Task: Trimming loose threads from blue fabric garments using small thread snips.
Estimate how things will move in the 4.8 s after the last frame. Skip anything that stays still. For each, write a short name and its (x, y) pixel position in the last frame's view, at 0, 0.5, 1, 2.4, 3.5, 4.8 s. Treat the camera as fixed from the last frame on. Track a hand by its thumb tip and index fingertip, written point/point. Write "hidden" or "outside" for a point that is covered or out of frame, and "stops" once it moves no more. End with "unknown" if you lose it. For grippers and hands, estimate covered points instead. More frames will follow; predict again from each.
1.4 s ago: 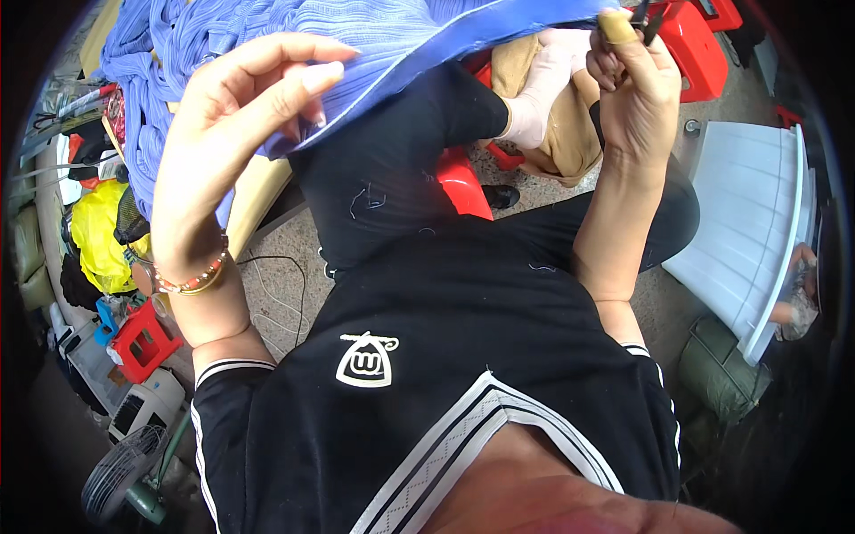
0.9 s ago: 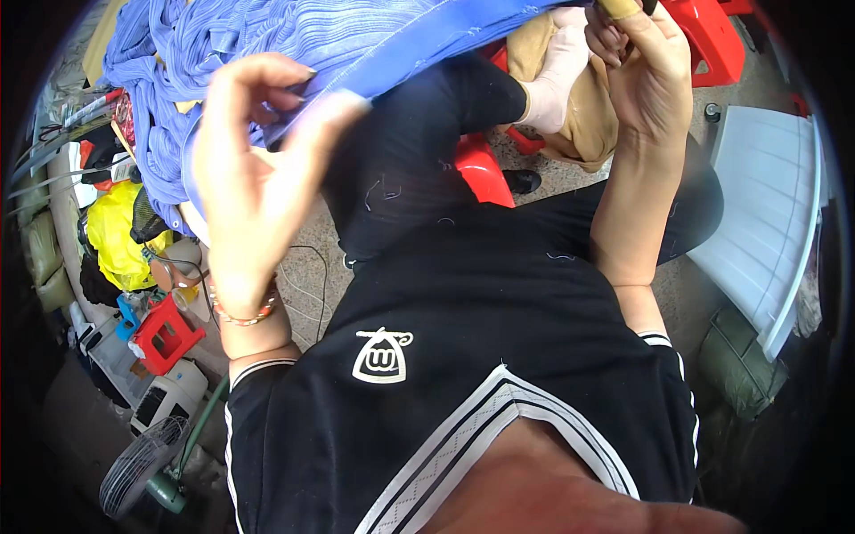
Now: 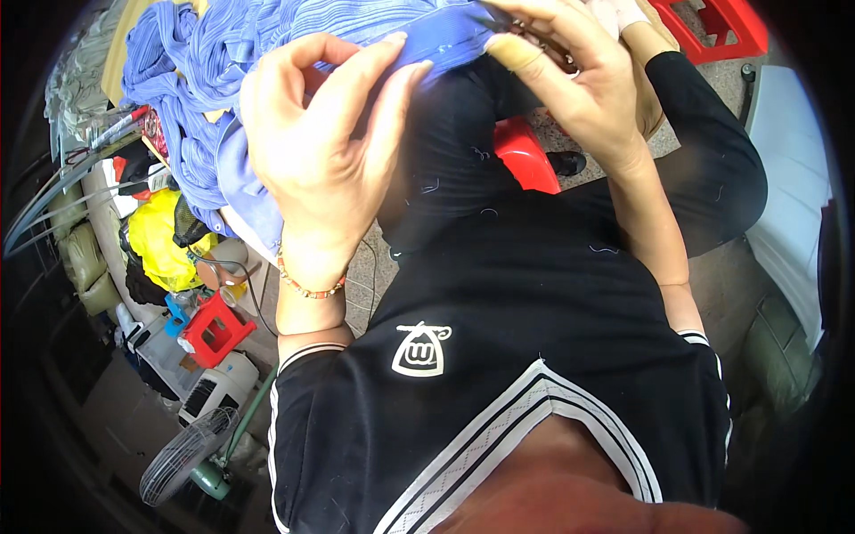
blue ribbed garment: (401, 29) (421, 16) (414, 17) (371, 59) (366, 55) (358, 56)
black thread snips: (528, 32) (556, 32) (511, 55) (470, 65) (428, 81) (432, 61)
left hand: (409, 77)/(397, 44) (409, 63)/(400, 56) (392, 40)/(381, 39) (344, 107)/(325, 87) (365, 92)/(349, 89) (364, 94)/(347, 91)
right hand: (491, 50)/(484, 0) (523, 50)/outside (493, 77)/(487, 31) (468, 87)/(445, 38) (435, 111)/(402, 57) (437, 84)/(417, 27)

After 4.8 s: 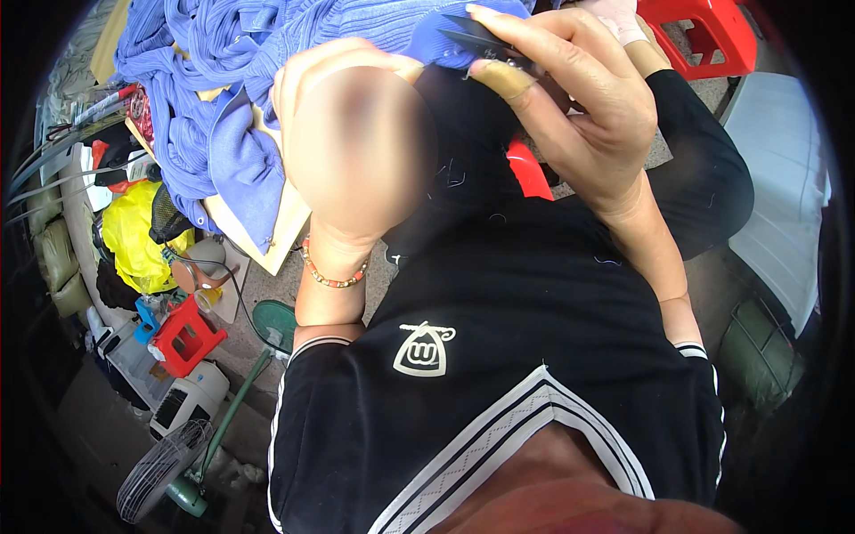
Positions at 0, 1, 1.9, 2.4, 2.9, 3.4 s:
blue ribbed garment: (414, 27) (417, 17) (407, 16) (418, 4) (417, 2) (382, 20)
black thread snips: (492, 47) (481, 49) (474, 56) (494, 59) (460, 44) (438, 65)
left hand: (411, 69)/(396, 62) (401, 60)/(389, 53) (395, 68)/(382, 59) (400, 46)/(379, 37) (403, 45)/(381, 38) (317, 64)/(324, 45)
right hand: (488, 71)/(487, 9) (471, 80)/(463, 12) (466, 88)/(456, 27) (481, 97)/(476, 25) (463, 77)/(448, 15) (457, 93)/(443, 29)

